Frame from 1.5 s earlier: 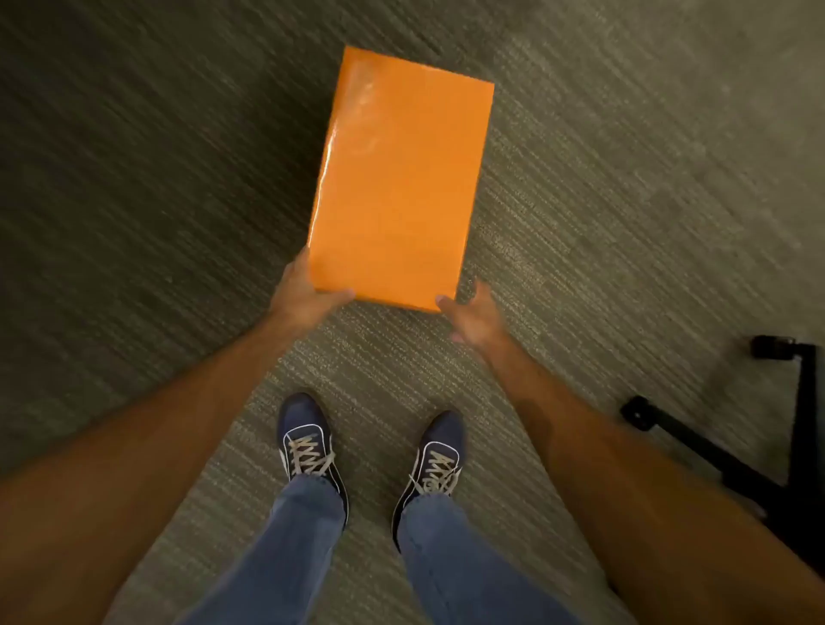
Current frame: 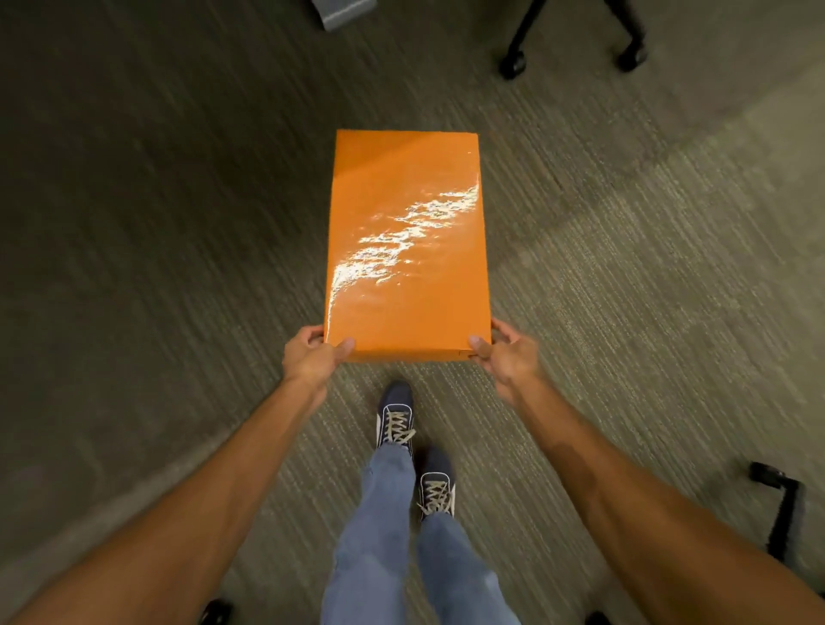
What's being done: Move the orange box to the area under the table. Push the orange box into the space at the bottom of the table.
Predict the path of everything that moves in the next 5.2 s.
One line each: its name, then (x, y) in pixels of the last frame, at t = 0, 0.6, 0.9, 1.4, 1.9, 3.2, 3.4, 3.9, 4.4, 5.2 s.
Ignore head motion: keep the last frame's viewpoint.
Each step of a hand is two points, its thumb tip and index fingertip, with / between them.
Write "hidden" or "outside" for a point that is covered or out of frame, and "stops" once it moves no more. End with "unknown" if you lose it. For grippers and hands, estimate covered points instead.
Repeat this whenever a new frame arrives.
orange box: (407, 242) (183, 329) (59, 359) outside outside outside outside outside outside outside
left hand: (354, 345)/(332, 331) (179, 467)/(157, 457) (74, 490)/(59, 480) outside outside outside outside outside outside outside
right hand: (472, 342)/(488, 322) (306, 399)/(322, 361) (186, 413)/(211, 372) (15, 383)/(46, 348) outside (9, 290)/outside (31, 306)/(6, 288) (28, 296)/(5, 274) (12, 272)/outside outside

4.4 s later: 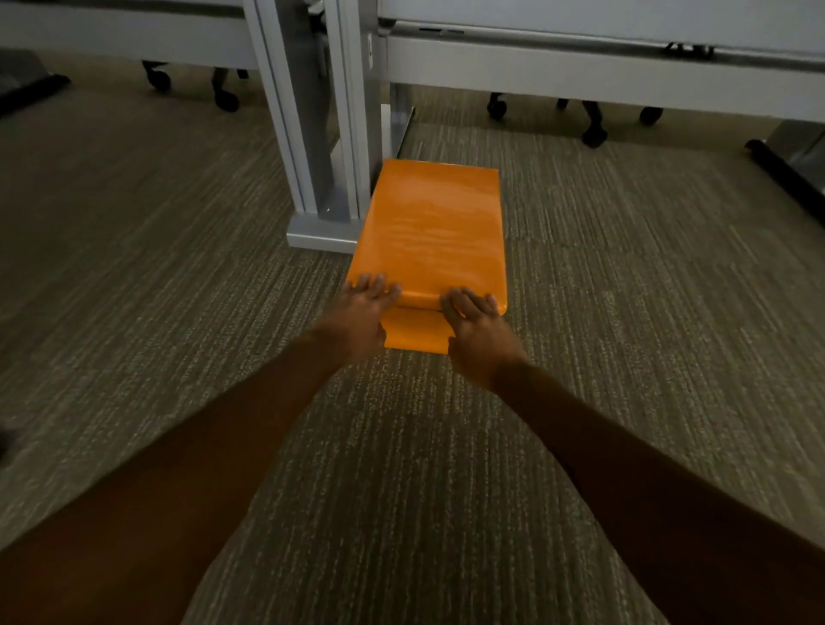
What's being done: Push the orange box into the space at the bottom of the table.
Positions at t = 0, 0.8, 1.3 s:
orange box: (434, 236) (433, 207) (435, 205)
left hand: (381, 330)/(395, 280) (383, 297)/(399, 243) (389, 297)/(403, 235)
right hand: (449, 347)/(446, 295) (447, 305)/(444, 256) (451, 296)/(443, 248)

